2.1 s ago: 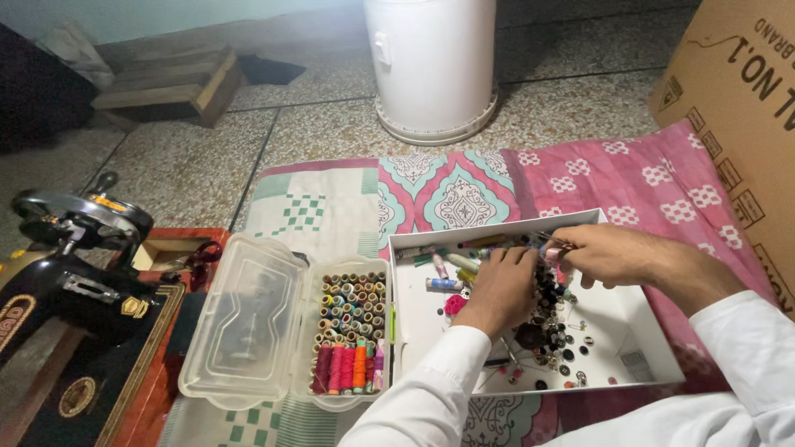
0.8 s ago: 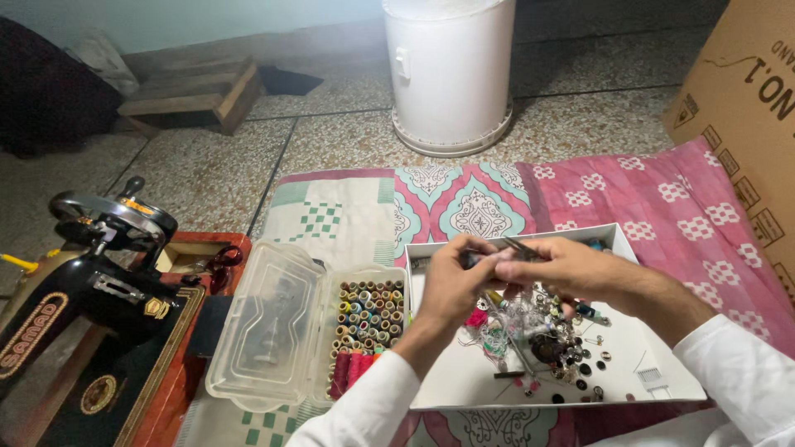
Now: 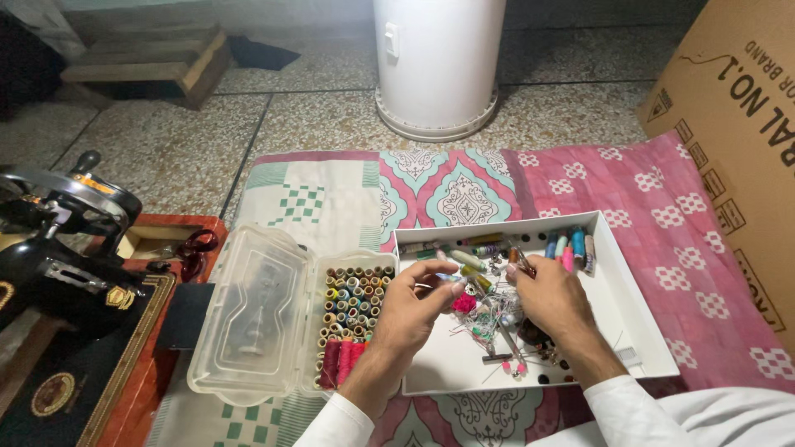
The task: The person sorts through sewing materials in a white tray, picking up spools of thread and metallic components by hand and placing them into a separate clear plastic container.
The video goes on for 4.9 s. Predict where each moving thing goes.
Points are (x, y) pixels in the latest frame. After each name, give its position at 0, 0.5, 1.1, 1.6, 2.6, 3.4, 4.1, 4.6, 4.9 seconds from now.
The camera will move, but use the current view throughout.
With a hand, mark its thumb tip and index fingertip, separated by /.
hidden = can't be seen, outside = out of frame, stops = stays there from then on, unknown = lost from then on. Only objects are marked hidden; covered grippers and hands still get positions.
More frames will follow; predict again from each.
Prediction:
metal thread snips: (522, 262) (498, 251) (504, 240) (512, 246) (497, 258) (472, 295) (456, 272) (462, 272) (464, 271)
dark olive thread spool: (427, 282) (425, 268) (428, 283) (434, 256) (437, 272) (439, 326) (411, 314) hidden hidden
left hand: (457, 289)/(455, 274) (444, 260)/(451, 265) (436, 252)/(444, 252) (436, 259)/(440, 249) (446, 274)/(453, 263) (430, 326)/(431, 303) (409, 297)/(408, 280) (312, 334)/(313, 330) (314, 335)/(317, 331)
right hand: (508, 269)/(516, 277) (468, 263)/(458, 243) (476, 243)/(469, 257) (487, 251)/(487, 251) (471, 269)/(472, 276) (443, 313)/(432, 306) (428, 297)/(433, 305) (432, 286)/(440, 299) (434, 283)/(442, 294)

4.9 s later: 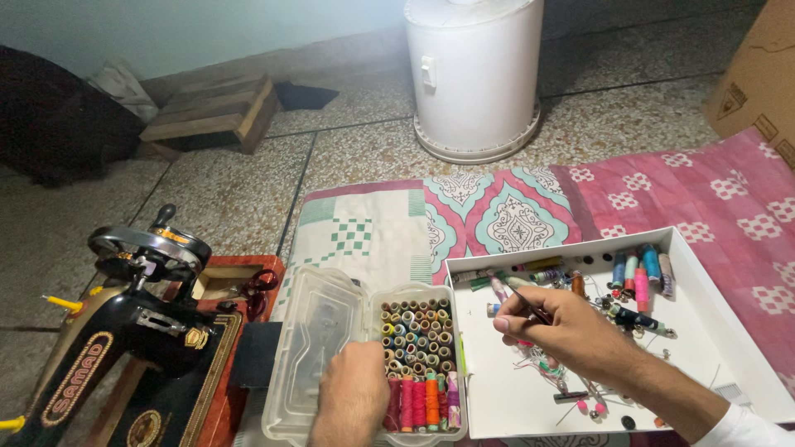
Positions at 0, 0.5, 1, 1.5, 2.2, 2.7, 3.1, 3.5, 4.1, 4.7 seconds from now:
metal thread snips: (527, 304) (526, 312) (546, 292) (631, 293) (601, 292) (548, 295) (520, 331) (530, 297) (559, 286) (518, 325)
light blue thread spool: (494, 309) (494, 309) (494, 309) hidden hidden (485, 352) (468, 331) stops
left hand: (372, 374)/(375, 370) (378, 386)/(381, 371) (416, 354)/(411, 338) (527, 327)/(529, 312) (522, 322)/(523, 303) (482, 346)/(492, 324) (476, 343)/(470, 323) (485, 350)/(480, 329) (483, 350)/(479, 330) (478, 347)/(469, 331)
right hand: (495, 319)/(504, 330) (492, 325)/(495, 335) (524, 312)/(522, 308) (630, 308)/(653, 318) (618, 308)/(628, 313) (515, 310)/(517, 296) (491, 354)/(491, 356) (508, 307)/(510, 330) (532, 286)/(536, 256) (485, 343)/(466, 328)

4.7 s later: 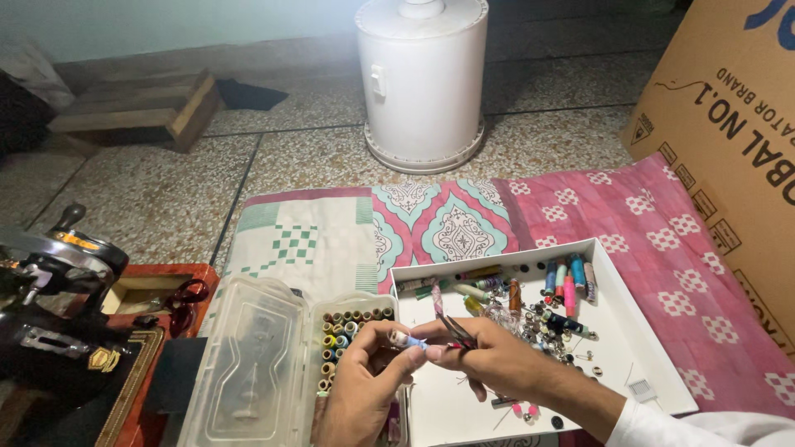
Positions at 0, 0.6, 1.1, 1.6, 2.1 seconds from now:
metal thread snips: (457, 332) (456, 332) (482, 293) (461, 334) (477, 326)
left hand: (419, 354)/(411, 338) (423, 362)/(408, 360) (425, 365)/(419, 335) (416, 352)/(409, 341) (410, 354)/(408, 340)
right hand: (425, 351)/(407, 336) (429, 345)/(446, 360) (456, 292)/(457, 308) (424, 359)/(417, 341) (437, 346)/(431, 332)

